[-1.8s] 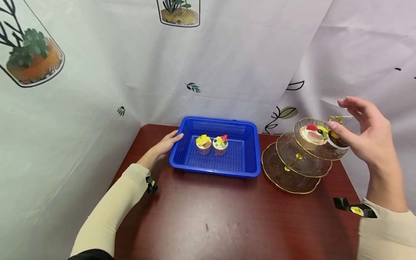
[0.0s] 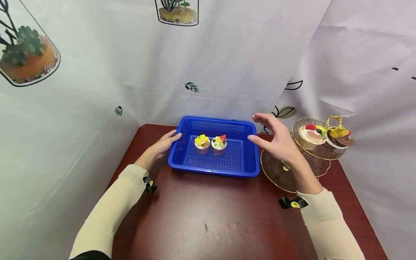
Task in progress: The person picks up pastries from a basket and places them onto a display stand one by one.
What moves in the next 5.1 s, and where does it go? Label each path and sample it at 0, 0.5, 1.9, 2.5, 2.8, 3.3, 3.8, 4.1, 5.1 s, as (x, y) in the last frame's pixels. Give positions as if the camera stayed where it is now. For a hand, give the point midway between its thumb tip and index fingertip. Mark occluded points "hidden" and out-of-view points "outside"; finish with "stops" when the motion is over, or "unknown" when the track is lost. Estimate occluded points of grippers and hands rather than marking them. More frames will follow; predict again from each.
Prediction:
right hand: (250, 126) (241, 129) (219, 136) (218, 138) (217, 140) (217, 142) (217, 145) stops

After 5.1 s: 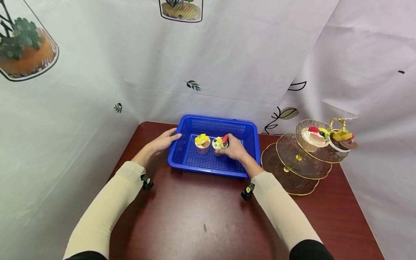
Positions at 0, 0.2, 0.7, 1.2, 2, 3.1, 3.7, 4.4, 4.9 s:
cupcake with strawberry and mixed fruit: (220, 144) (220, 145) (220, 144) (220, 144) (222, 137) (247, 139) (269, 148) (284, 161) (295, 167)
right hand: (217, 147) (217, 147) (218, 147) (218, 146) (220, 138) (246, 141) (271, 151) (286, 165) (298, 171)

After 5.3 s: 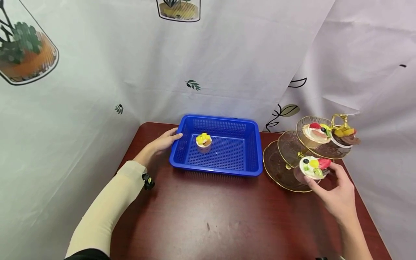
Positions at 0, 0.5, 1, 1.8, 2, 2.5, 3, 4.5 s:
cupcake with strawberry and mixed fruit: (311, 169) (323, 170) (326, 169) (327, 166) (326, 165) (323, 161) (323, 158) (321, 157)
right hand: (316, 174) (328, 174) (332, 171) (333, 167) (331, 165) (329, 162) (329, 158) (328, 157)

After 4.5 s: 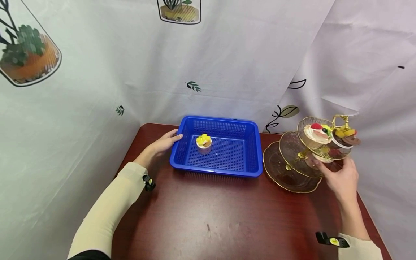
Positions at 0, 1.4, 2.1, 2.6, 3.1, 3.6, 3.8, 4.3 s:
right hand: (328, 157) (312, 168) (280, 157) (256, 148) (232, 139) (218, 136) (214, 136) (205, 135)

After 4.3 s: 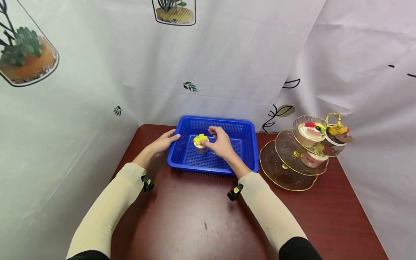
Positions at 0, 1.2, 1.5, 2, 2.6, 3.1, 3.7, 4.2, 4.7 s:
right hand: (202, 135) (198, 141) (198, 142) (197, 144) (198, 145) (198, 145) (196, 146) (195, 141) (196, 140)

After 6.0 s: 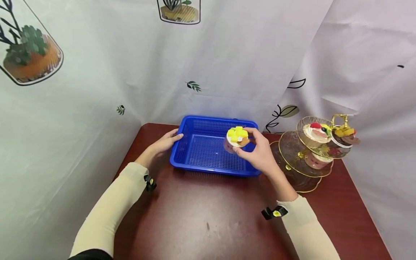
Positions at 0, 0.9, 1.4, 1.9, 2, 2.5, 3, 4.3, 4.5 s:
cupcake with yellow mango cubes: (237, 139) (266, 144) (276, 151) (289, 156) (290, 157) (296, 157) (299, 156) stops
right hand: (236, 140) (267, 145) (279, 154) (291, 159) (292, 160) (299, 160) (301, 158) (305, 156) (304, 156)

